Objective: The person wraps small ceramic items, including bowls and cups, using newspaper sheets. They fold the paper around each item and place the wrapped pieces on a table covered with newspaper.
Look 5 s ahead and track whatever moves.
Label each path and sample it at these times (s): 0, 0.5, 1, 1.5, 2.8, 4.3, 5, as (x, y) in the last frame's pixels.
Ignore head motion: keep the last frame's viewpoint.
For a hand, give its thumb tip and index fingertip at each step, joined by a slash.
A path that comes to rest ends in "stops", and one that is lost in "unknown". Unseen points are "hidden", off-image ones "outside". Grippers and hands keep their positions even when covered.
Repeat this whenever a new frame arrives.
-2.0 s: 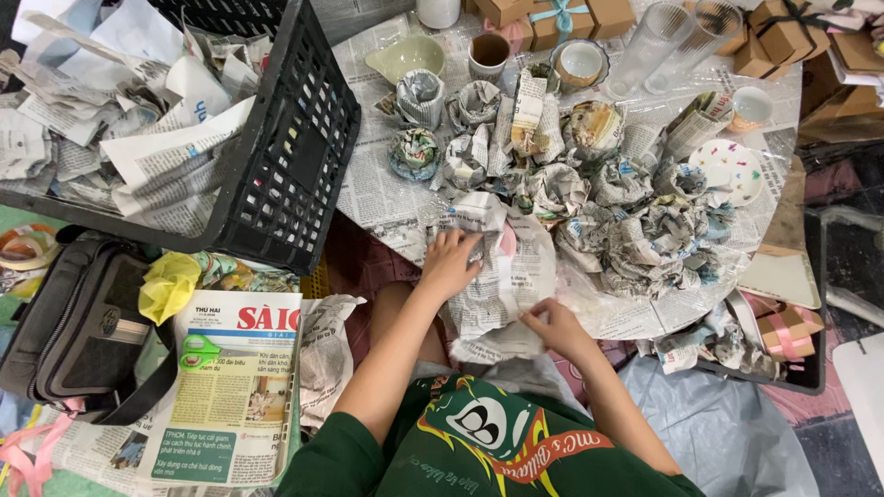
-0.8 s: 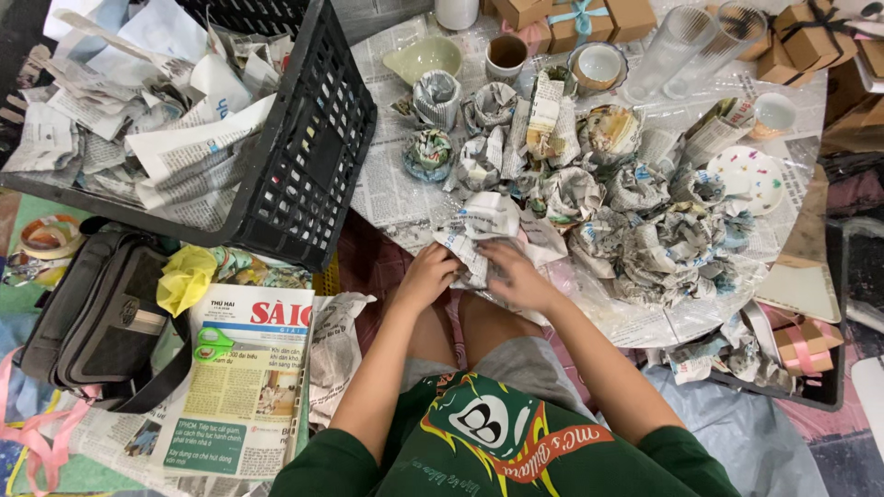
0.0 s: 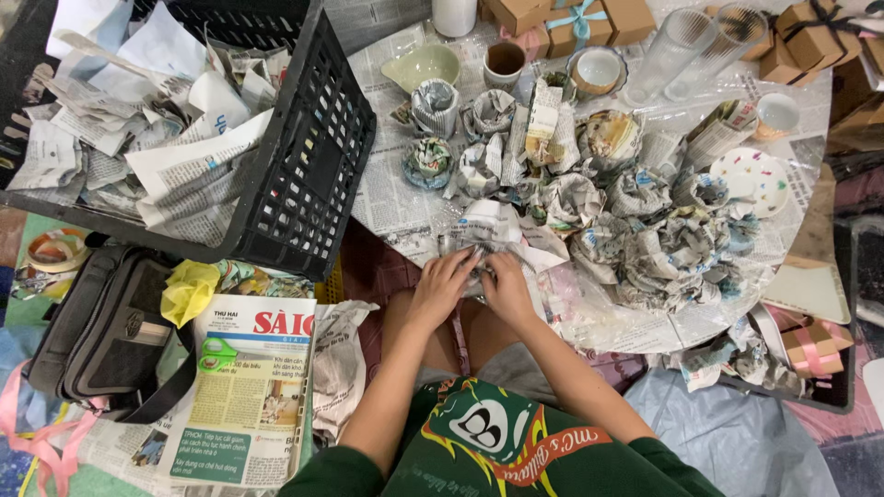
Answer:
left hand: (468, 282)/(475, 255) (475, 261)/(480, 252) (470, 271)/(472, 255) (477, 264)/(473, 260) (478, 260)/(477, 244) (483, 259)/(453, 225) (475, 246)/(462, 221)
right hand: (482, 274)/(483, 263) (481, 283)/(485, 269) (484, 279)/(486, 270) (537, 275)/(563, 260) (493, 260)/(494, 240) (485, 224)/(481, 216) (483, 238)/(477, 226)

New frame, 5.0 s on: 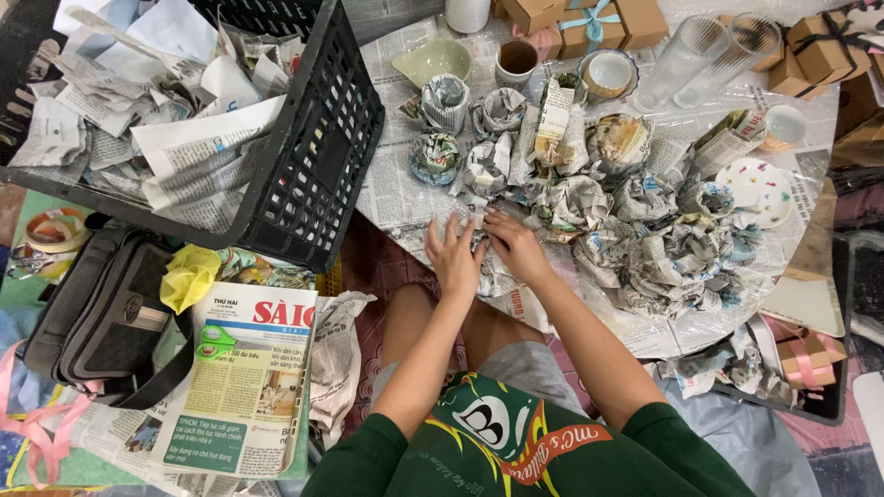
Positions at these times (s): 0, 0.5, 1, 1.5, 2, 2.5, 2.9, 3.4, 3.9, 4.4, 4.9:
left hand: (483, 246)/(471, 221) (481, 246)/(479, 225) (479, 249)/(480, 233) (485, 275)/(480, 250) (482, 268)/(479, 254) (492, 250)/(478, 220) (493, 251)/(481, 210) (502, 255)/(495, 216) (499, 241)/(494, 211) (509, 248)/(495, 215) (505, 254)/(506, 222)
right hand: (491, 238)/(485, 226) (492, 242)/(492, 212) (486, 235)/(487, 222) (490, 227)/(492, 214) (489, 245)/(484, 219) (495, 247)/(489, 219) (496, 238)/(499, 209) (501, 240)/(501, 218) (512, 275)/(512, 246) (529, 286)/(539, 261) (526, 279)/(544, 255)

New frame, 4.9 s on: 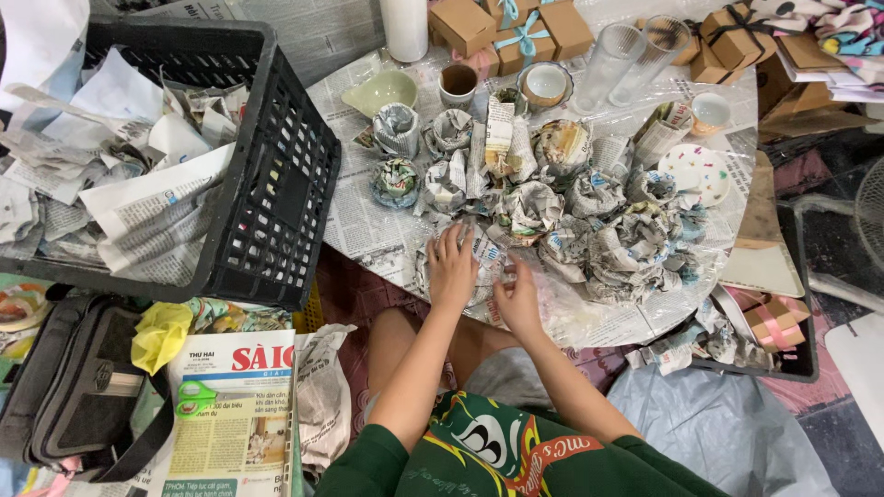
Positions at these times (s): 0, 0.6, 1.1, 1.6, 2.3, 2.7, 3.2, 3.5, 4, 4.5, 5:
newspaper-wrapped saucer: (467, 262) (469, 265) (463, 262) (538, 281) (807, 338) (771, 336) (755, 326) (748, 301) (728, 289) (717, 281) (706, 277)
small newspaper-wrapped cup: (677, 269) (677, 269) (677, 269) (677, 269) (677, 269) (686, 258) (712, 247) (719, 271) (709, 264) (705, 258) (703, 258)
left hand: (472, 261)/(468, 231) (474, 253)/(467, 244) (456, 254)/(430, 226) (544, 278)/(547, 233) (827, 327)/(844, 282) (694, 285)/(704, 274) (722, 273)/(738, 257) (734, 309)/(748, 291) (711, 299)/(727, 282) (706, 294)/(721, 277) (708, 292)/(721, 272)
right hand: (497, 281)/(510, 255) (502, 281)/(502, 271) (479, 275)/(488, 271) (565, 309)/(571, 281) (805, 366)/(798, 349) (801, 380)/(792, 366) (780, 369)/(766, 355) (755, 336)/(751, 327) (713, 307)/(729, 307) (744, 280)/(771, 272) (727, 275)/(739, 261)

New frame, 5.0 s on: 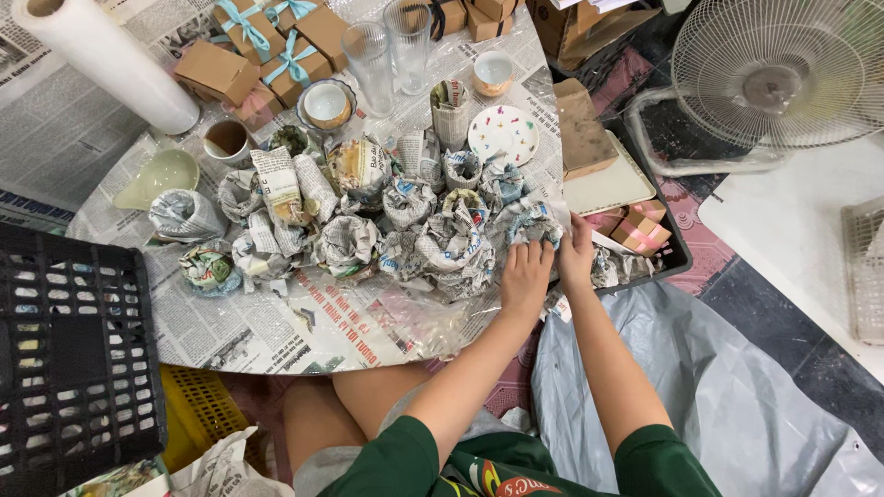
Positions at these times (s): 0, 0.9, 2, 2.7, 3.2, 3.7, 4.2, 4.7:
newspaper-wrapped saucer: (546, 242) (545, 262) (545, 262) (545, 262) (545, 262) (545, 262) hidden hidden
white saucer with colorful pattern: (503, 137) (508, 137) (388, 198) (288, 338) (283, 332) (267, 340) stops
left hand: (541, 263)/(543, 241) (488, 313)/(496, 289) (335, 321)/(329, 274) (272, 370)/(283, 378) (268, 363)/(286, 382) (187, 405)/(192, 401) outside outside
right hand: (563, 231)/(569, 213) (534, 147)/(554, 143) (443, 204)/(439, 193) (325, 330)/(324, 318) (324, 327)/(323, 307) (282, 365)/(285, 350) outside outside

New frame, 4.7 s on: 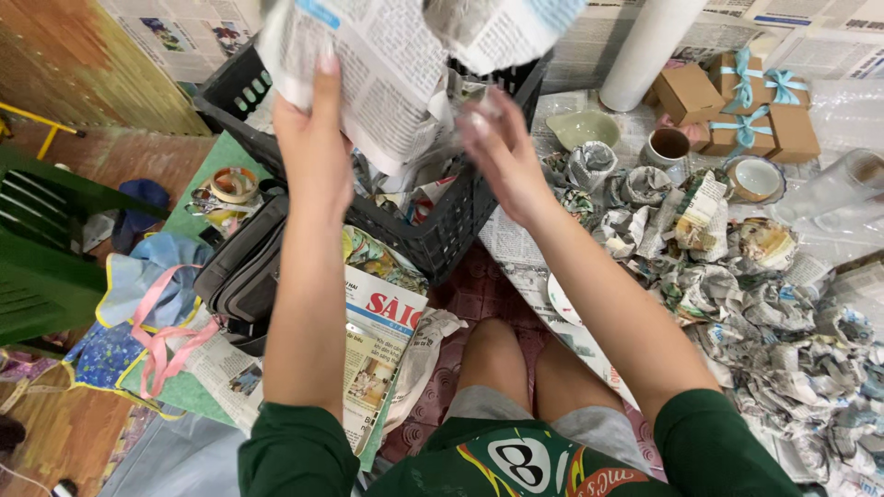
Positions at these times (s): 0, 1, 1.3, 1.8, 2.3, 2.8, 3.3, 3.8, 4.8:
newspaper sheet with blue headline: hidden (400, 145) (399, 147) (397, 129) (337, 77) (328, 45) hidden hidden (546, 317)
folded newspaper sheet with white margin: (373, 76) (302, 87) (295, 96) stops
left hand: (327, 63)/(329, 40) (355, 141)/(339, 127) (381, 129)/(378, 111) (379, 126)/(377, 120) (260, 37)/(275, 46) (181, 66)/(200, 37) (458, 208)/(461, 187) (422, 177)/(421, 174) (431, 247)/(452, 242)
right hand: (481, 126)/(489, 86) (430, 161)/(419, 136) (422, 123)/(417, 120) (429, 147)/(418, 106) (428, 150)/(420, 83) (419, 87)/(441, 26) unknown

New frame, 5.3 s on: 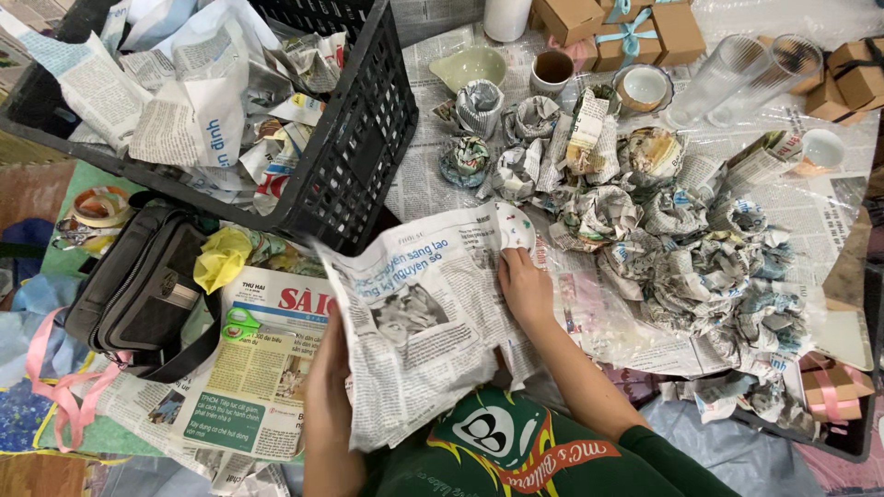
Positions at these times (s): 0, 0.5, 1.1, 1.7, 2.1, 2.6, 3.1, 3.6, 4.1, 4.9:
white saucer with colorful pattern: (514, 229) (524, 247) (570, 250) (825, 273) (833, 271) (460, 253) (434, 270) (506, 247) (508, 249) hidden
newspaper sheet with blue headline: (421, 318) (413, 291) (408, 291) (615, 375) (517, 257) (453, 349) (474, 299) (491, 258) (467, 264) (535, 273)
left hand: (319, 295)/(352, 288) (341, 296)/(340, 288) (353, 287)/(352, 279) (575, 323)/(597, 304) (452, 239)/(455, 229) (475, 286)/(480, 258) (425, 256)/(421, 234) (406, 250)/(398, 231) (422, 247)/(418, 237) (515, 284)/(526, 267)
right hand: (502, 262)/(507, 256) (530, 247)/(541, 242) (609, 273)/(619, 268) (796, 317)/(804, 310) (818, 320)/(831, 316) (502, 283)/(501, 271) (471, 290)/(475, 287) (541, 259)/(546, 256) (539, 257)/(541, 258) (575, 290)/(583, 286)

